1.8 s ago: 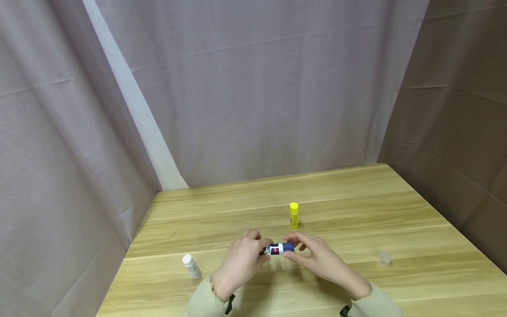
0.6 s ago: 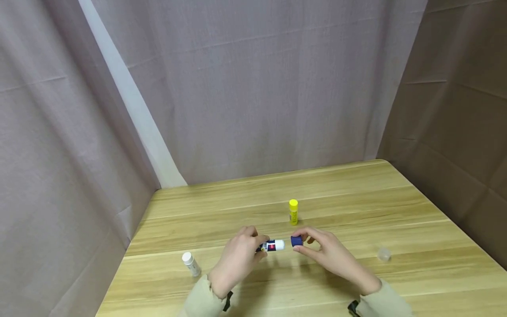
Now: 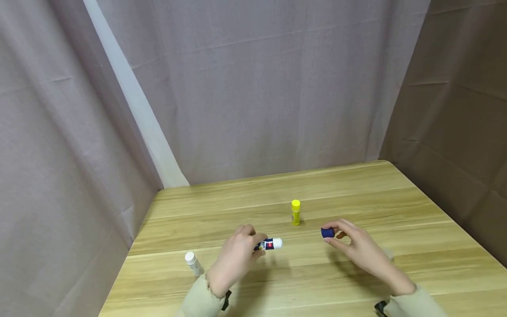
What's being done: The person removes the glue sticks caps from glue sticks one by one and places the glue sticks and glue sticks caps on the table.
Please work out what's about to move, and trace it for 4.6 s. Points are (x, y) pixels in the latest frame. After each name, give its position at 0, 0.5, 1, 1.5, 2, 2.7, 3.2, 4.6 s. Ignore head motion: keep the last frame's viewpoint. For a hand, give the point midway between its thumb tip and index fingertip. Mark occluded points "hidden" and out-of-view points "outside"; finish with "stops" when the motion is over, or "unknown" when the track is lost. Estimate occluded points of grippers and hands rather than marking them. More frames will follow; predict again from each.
dark blue glue stick: (269, 244) (267, 245) (265, 247) (265, 247) (265, 247) (253, 233) (240, 227) (222, 234)
dark blue cap: (327, 232) (349, 223) (362, 232) stops
left hand: (275, 245) (273, 245) (271, 247) (271, 247) (271, 247) (264, 233) (253, 229) (236, 233)
right hand: (331, 233) (350, 222) (361, 231) (363, 235) stops

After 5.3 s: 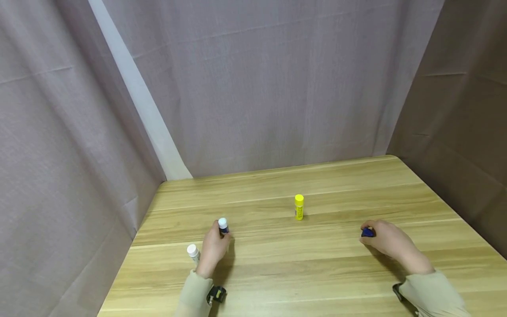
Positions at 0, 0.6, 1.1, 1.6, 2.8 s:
left hand: (237, 230) (237, 231) (235, 222) (246, 211) (312, 212)

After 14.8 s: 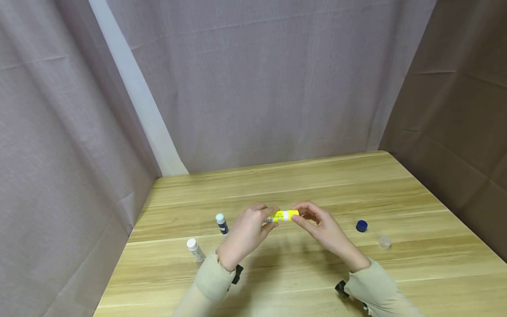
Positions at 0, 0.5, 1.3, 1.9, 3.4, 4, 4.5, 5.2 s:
yellow cap: (294, 214) (296, 214) (312, 207) (334, 201) (350, 212) (368, 210) (374, 218) (374, 220)
right hand: (301, 213) (302, 214) (321, 205) (341, 200) (353, 210) (367, 208) (374, 218) (374, 220)

